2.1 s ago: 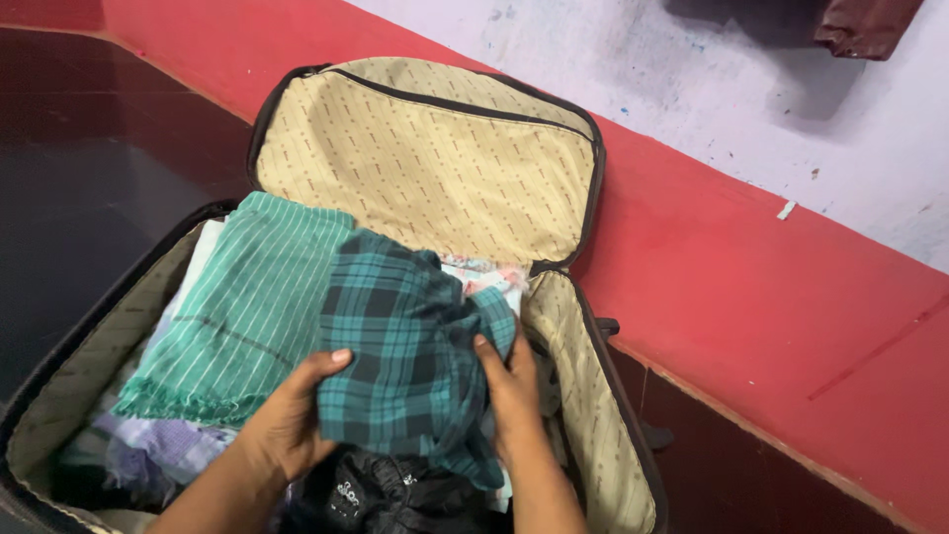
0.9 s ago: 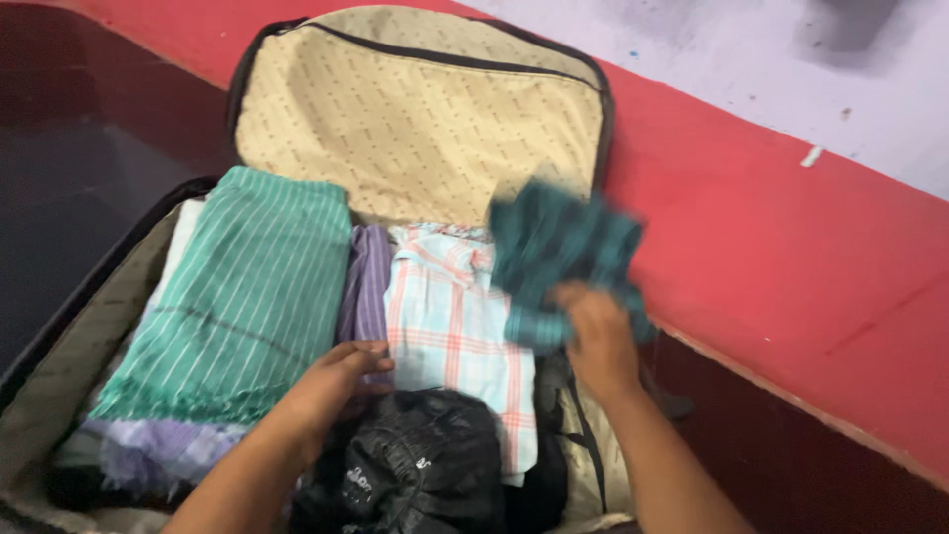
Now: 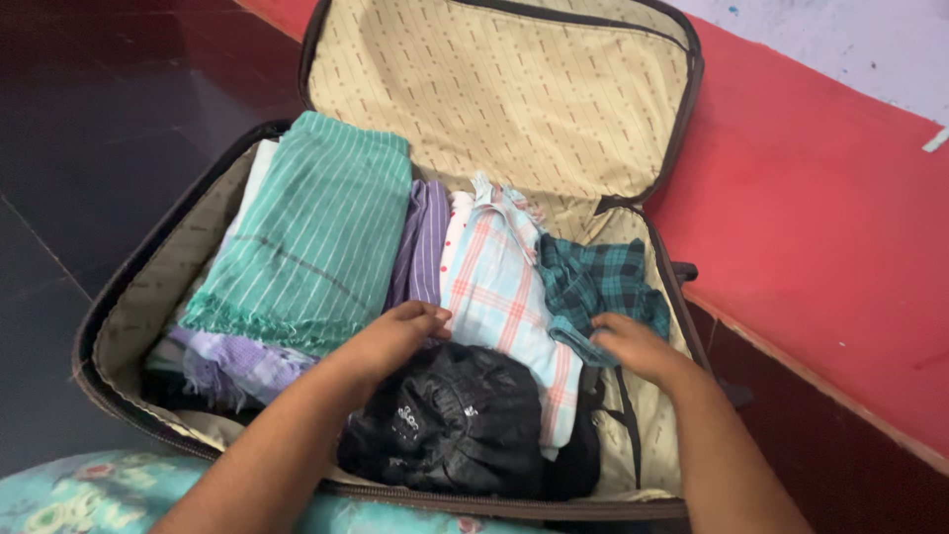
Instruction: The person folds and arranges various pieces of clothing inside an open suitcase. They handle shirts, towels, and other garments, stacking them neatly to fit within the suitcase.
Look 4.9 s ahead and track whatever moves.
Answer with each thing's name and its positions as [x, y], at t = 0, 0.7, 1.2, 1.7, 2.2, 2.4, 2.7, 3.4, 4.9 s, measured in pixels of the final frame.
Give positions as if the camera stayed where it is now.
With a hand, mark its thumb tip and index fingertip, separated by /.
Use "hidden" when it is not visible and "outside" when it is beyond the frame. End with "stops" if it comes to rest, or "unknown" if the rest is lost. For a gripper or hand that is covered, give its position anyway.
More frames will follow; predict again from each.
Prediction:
teal and black plaid garment: [599, 292] [601, 286] [597, 286] [629, 285] stops
green pinstriped cloth: [311, 237] [311, 237] [311, 237] [320, 241] [421, 247] [521, 162] [517, 165] [497, 383] [539, 383]
white cloth with striped border: [257, 178] [257, 178] [257, 178] [252, 182] [381, 185] [479, 251] [490, 254] [481, 281] [544, 301]
lavender checked fringed cloth: [237, 366] [237, 366] [237, 366] [237, 366] [237, 366] [237, 366] [237, 366] [323, 272] [466, 273]
green and white chevron towel: hidden hidden hidden hidden [182, 351] [182, 351] [182, 351] hidden [304, 267]
left hand: [441, 316]/[447, 323] [444, 327]/[451, 330] [435, 321]/[440, 298] [293, 258]/[215, 271] [413, 290]/[372, 238] [509, 345]/[495, 266] [525, 340]/[505, 279] [286, 258]/[233, 241] [279, 246]/[225, 252]
right hand: [595, 335]/[592, 320] [572, 311]/[564, 287] [572, 307]/[567, 281] [489, 316]/[479, 280] [493, 268]/[471, 256] [533, 255]/[480, 267] [527, 258]/[515, 267] [525, 261]/[561, 236] [529, 249]/[541, 232]

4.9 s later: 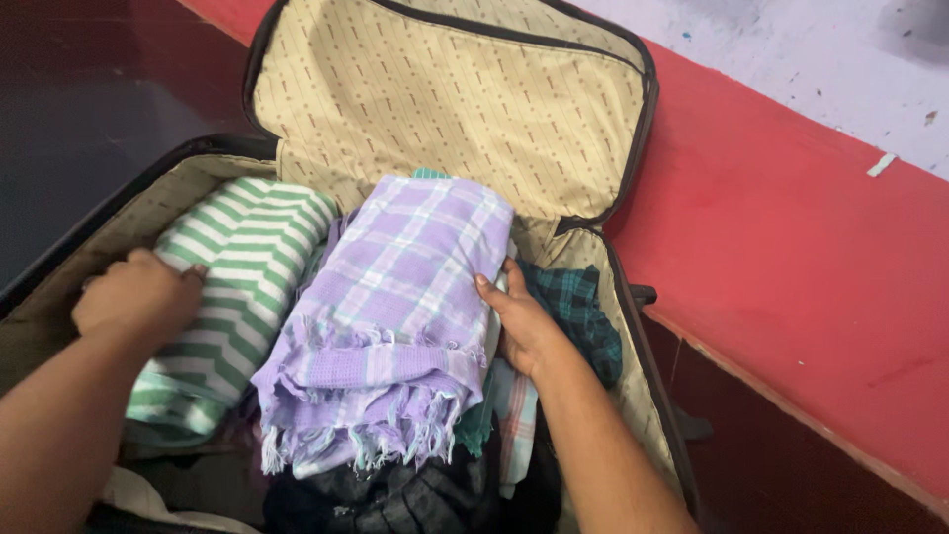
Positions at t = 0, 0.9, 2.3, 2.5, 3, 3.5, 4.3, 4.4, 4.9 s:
lavender checked fringed cloth: [397, 311] [371, 436] stops
green and white chevron towel: [230, 297] [262, 229] [408, 276] [404, 270] [427, 276] [426, 273] [415, 276] stops
orange cloth with white tassels: hidden [192, 386] [235, 307] [241, 306] [368, 183] [299, 246] [225, 276] [225, 276] [241, 259]
left hand: [204, 272]/[141, 279] [285, 203]/[232, 134] [237, 323]/[180, 314] [227, 304]/[205, 320] [363, 208]/[351, 175] [255, 242]/[270, 254] [220, 281]/[232, 303] [221, 280]/[227, 301] [190, 275]/[127, 268]
right hand: [477, 280]/[493, 260] [475, 285]/[490, 264] [433, 257]/[434, 216] [434, 258]/[435, 218] stops

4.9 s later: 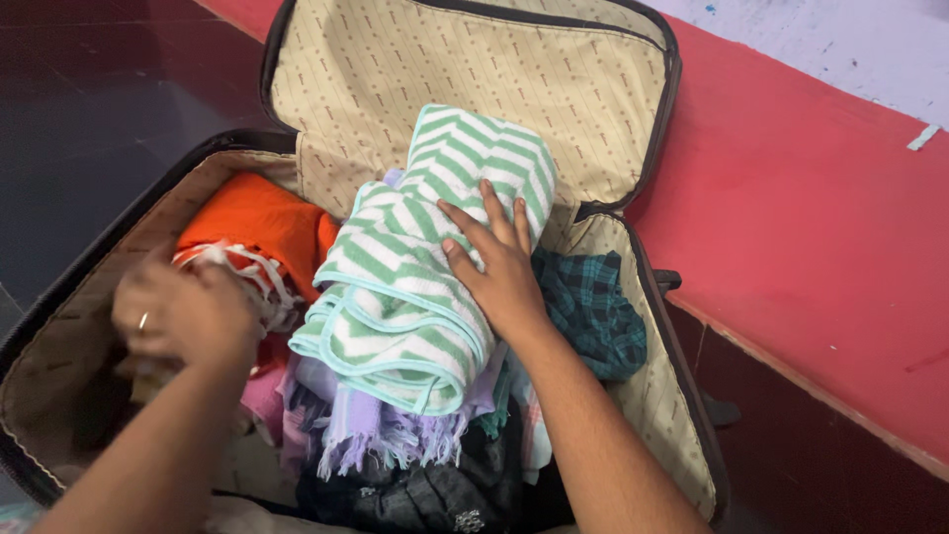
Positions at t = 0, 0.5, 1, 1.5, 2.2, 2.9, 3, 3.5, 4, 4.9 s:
white cloth with striped border: hidden hidden hidden hidden [455, 363] [455, 363] [432, 305] [441, 304] [442, 308] [440, 262]
lavender checked fringed cloth: [389, 427] [389, 427] [389, 427] [408, 309] [339, 291] [221, 285] [202, 282] [154, 394] stops
green and white chevron towel: [426, 260] [427, 256] [505, 274] [574, 353] [556, 339] stops
left hand: [205, 267]/[144, 261] [331, 216]/[376, 236] [413, 309]/[405, 267] [371, 294]/[359, 321] [348, 240]/[372, 245] [182, 255]/[184, 216] [195, 249]/[209, 211] [417, 358]/[390, 289] [399, 320]/[386, 316] [365, 269]/[356, 243]
right hand: [443, 249]/[442, 207] [535, 218]/[532, 216] [604, 230]/[584, 221] [592, 227]/[616, 210] [385, 218]/[414, 171] [475, 209]/[465, 191] [506, 206]/[501, 199] [459, 256]/[464, 230] [439, 278]/[440, 275] [555, 256]/[537, 250]

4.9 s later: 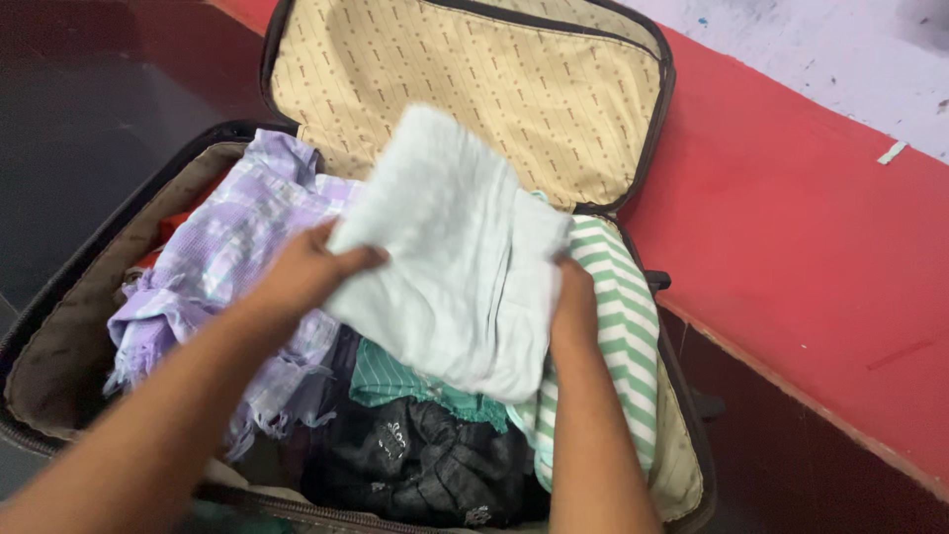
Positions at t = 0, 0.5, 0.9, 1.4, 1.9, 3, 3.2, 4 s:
green pinstriped cloth: [415, 381] [415, 381] [415, 381] [415, 381] [415, 381] [415, 381] [443, 269] [411, 246]
white cloth with striped border: [449, 255] [309, 259] [282, 234] [282, 232] [214, 206] [222, 216] [224, 225] [224, 225]
left hand: [380, 260]/[368, 235] [234, 272]/[200, 259] [177, 238]/[151, 183] [214, 250]/[202, 233] [287, 245]/[312, 230] [302, 289]/[318, 257] [302, 291]/[318, 258] [234, 194]/[271, 202]
right hand: [556, 251]/[538, 246] [437, 281]/[443, 278] [381, 301]/[413, 258] [303, 318]/[342, 228] [202, 370]/[217, 282] [360, 320]/[372, 279] [399, 298]/[393, 273] [431, 207]/[416, 189]

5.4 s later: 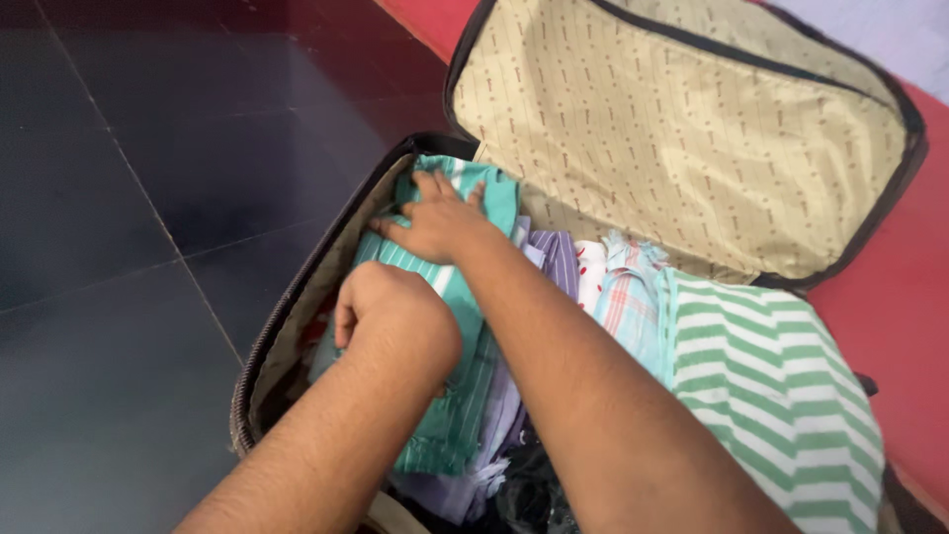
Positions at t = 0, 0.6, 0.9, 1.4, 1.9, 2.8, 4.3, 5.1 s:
green pinstriped cloth: [445, 304] [440, 314] [451, 308] [419, 285] [406, 291] [383, 329] stops
green and white chevron towel: [771, 400] [771, 400] [771, 400] [771, 400] [771, 400] [774, 451] [809, 522] [833, 465]
left hand: [422, 391]/[394, 349] [430, 421]/[385, 359] [444, 417]/[394, 343] [403, 371]/[380, 335] [428, 355]/[388, 327] [539, 279]/[533, 274] [675, 246]/[635, 254] [448, 286]/[457, 261]
right hand: [381, 230]/[406, 212] [469, 198]/[467, 192] [481, 233]/[473, 212] [464, 239]/[463, 231] [477, 317]/[483, 271] [797, 344]/[849, 335] [847, 331]/[847, 280] outside

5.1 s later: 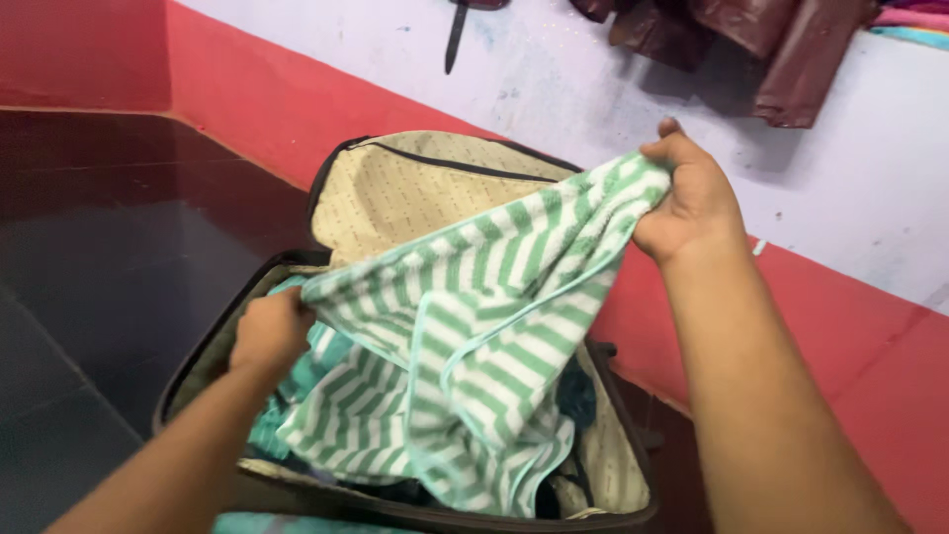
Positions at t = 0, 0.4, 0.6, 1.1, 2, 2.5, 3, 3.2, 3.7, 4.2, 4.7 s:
green and white chevron towel: [474, 334] [458, 324] [441, 314] [394, 318] [441, 398] [417, 353] [398, 383] [367, 364] [295, 314] [399, 274] [398, 379]
left hand: [311, 313]/[317, 300] [264, 198]/[291, 197] [264, 146]/[269, 150] [78, 101]/[82, 115] [470, 289]/[460, 262] [333, 179]/[330, 184] [389, 253]/[390, 215] [429, 266]/[426, 247] [285, 68]/[275, 65] outside/[191, 1] [405, 287]/[412, 267]
right hand: [641, 153]/[646, 135] [603, 225]/[585, 190] [569, 248]/[563, 195] [615, 297]/[617, 290] [472, 277]/[477, 271] [467, 317]/[467, 308] [461, 268]/[457, 267] [432, 241]/[433, 221] [414, 435]/[403, 400] [639, 323]/[644, 296] [572, 319]/[567, 307]

